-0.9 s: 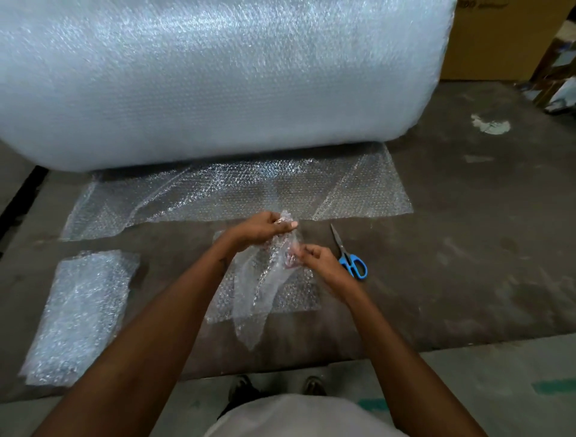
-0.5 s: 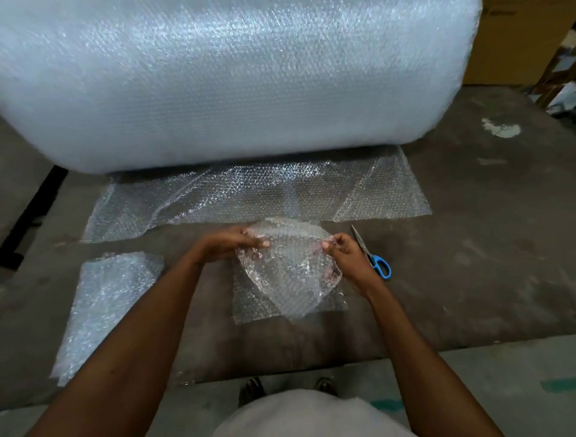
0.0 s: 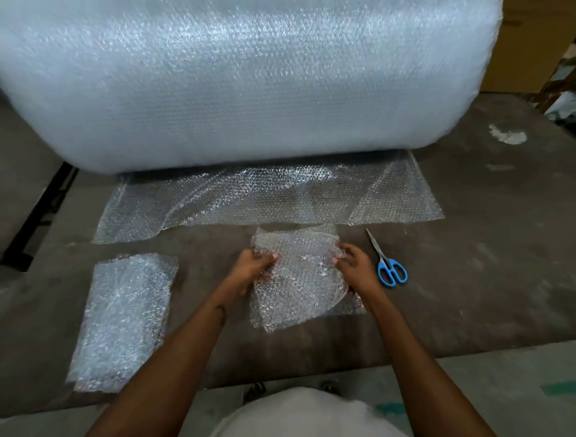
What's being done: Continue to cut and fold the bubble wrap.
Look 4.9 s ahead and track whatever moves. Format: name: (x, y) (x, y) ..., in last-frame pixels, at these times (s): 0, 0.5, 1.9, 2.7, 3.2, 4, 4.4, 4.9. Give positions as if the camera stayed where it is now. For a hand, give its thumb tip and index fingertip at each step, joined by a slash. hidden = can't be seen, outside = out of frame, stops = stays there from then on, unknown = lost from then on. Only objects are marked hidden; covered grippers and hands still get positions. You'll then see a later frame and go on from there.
small bubble wrap sheet: (299, 276) (281, 271) (194, 303) (123, 319) (120, 315) (119, 312) (108, 312) (86, 315)
left hand: (277, 257)/(275, 259) (271, 244)/(281, 261) (179, 297)/(175, 271) (123, 297)/(109, 272) (121, 283)/(117, 287) (110, 284)/(104, 280) (104, 282)/(107, 285) (79, 282)/(59, 257)
right hand: (335, 259)/(337, 244) (280, 270)/(277, 246) (189, 301)/(208, 264) (128, 302)/(154, 281) (134, 294)/(141, 275) (130, 296)/(150, 269) (119, 293)/(138, 265) (93, 303)/(102, 274)

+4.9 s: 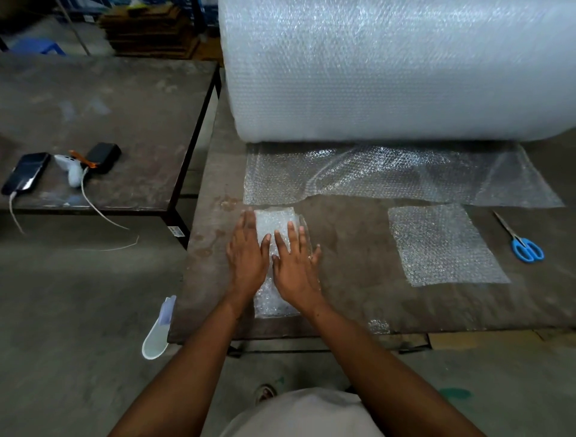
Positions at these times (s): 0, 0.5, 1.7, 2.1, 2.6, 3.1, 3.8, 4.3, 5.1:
small bubble wrap sheet: (443, 245) (443, 245) (437, 244) (437, 245) (421, 244) (418, 253) (412, 254) (393, 263) (280, 259)
left hand: (266, 232)/(249, 209) (279, 246)/(277, 231) (446, 254)/(430, 228) (445, 242)/(428, 226) (406, 224)/(393, 220) (406, 233)/(396, 206) (405, 245)/(392, 226) (382, 258)/(370, 260) (267, 239)/(260, 217)
right hand: (276, 253)/(280, 228) (279, 258)/(285, 233) (472, 243)/(494, 246) (461, 234)/(466, 225) (423, 244)/(420, 230) (421, 246)/(423, 227) (424, 246)/(431, 241) (393, 253)/(404, 254) (292, 247)/(297, 217)

